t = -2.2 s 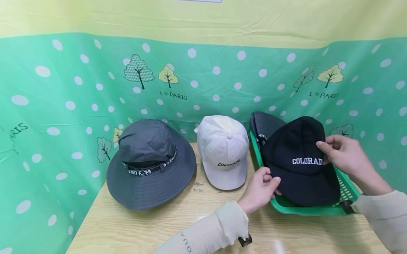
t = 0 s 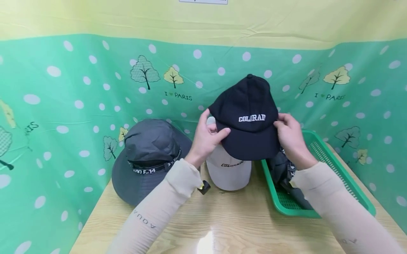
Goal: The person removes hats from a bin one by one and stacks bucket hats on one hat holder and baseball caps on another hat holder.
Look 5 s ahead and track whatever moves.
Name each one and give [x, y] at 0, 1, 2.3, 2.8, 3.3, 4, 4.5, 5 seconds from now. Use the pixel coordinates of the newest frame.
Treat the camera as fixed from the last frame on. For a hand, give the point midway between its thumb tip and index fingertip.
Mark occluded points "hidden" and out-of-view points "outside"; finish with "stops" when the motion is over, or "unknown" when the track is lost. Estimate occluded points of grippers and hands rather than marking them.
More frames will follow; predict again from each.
black COLORADO baseball cap: [247, 117] [229, 141] [227, 152] stops
left hand: [220, 118] [207, 145] [209, 168] [208, 169] [207, 168] [211, 166] [227, 171] [248, 181]
right hand: [276, 117] [253, 142] [247, 160] [244, 161] [245, 163] [243, 173] [268, 169] [289, 156]

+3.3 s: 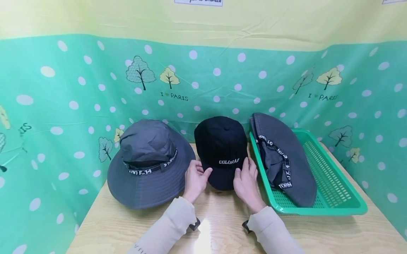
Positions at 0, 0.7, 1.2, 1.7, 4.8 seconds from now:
left hand: [204, 168] [207, 166] [223, 170] [244, 180] [269, 193]
right hand: [241, 163] [239, 172] [263, 168] [284, 155] unknown

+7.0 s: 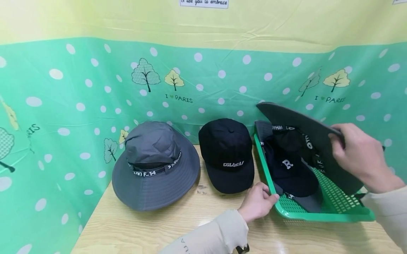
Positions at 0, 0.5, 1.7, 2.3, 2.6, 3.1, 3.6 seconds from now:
gray bucket hat with lettered band: [320, 145] [293, 160] [280, 158] [282, 161] [282, 161] [298, 166] [313, 154]
left hand: [274, 196] [270, 176] [269, 175] [269, 177] [280, 185] [278, 184] [262, 179]
right hand: [332, 134] [303, 163] [282, 188] [287, 183] [289, 180] [328, 161] [366, 146]

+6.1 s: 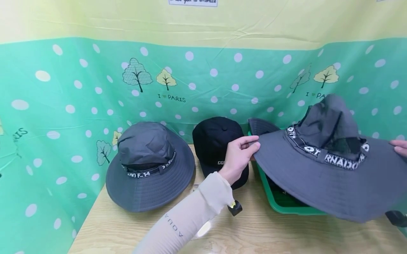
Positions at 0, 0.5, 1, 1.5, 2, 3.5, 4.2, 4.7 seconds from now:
gray bucket hat with lettered band: [330, 157] [314, 166] [309, 168] [299, 162] [267, 154] [170, 148] [148, 146] [145, 148]
left hand: [259, 142] [253, 151] [247, 153] [237, 147] [204, 139] [104, 145] [96, 151] [97, 154]

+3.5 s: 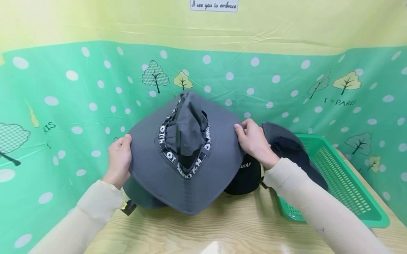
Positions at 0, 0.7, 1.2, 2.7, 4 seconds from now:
gray bucket hat with lettered band: [185, 148] [164, 145] [160, 147] [161, 165] [161, 165]
left hand: [124, 142] [116, 147] [116, 151] [126, 160] [121, 161]
right hand: [236, 127] [204, 126] [195, 142] [197, 164] [195, 173]

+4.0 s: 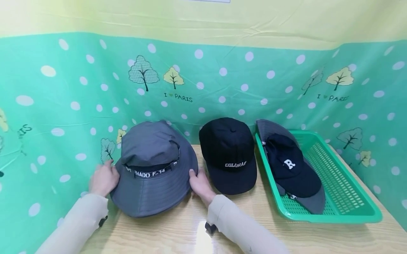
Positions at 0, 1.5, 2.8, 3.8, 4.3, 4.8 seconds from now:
navy baseball cap with white R: [291, 166] [291, 166] [291, 166] [292, 166] [299, 167] [315, 169]
left hand: [109, 164] [163, 173] [265, 196] [277, 200] stops
right hand: [189, 174] [252, 186] [293, 150] [291, 143] [303, 135] [319, 131]

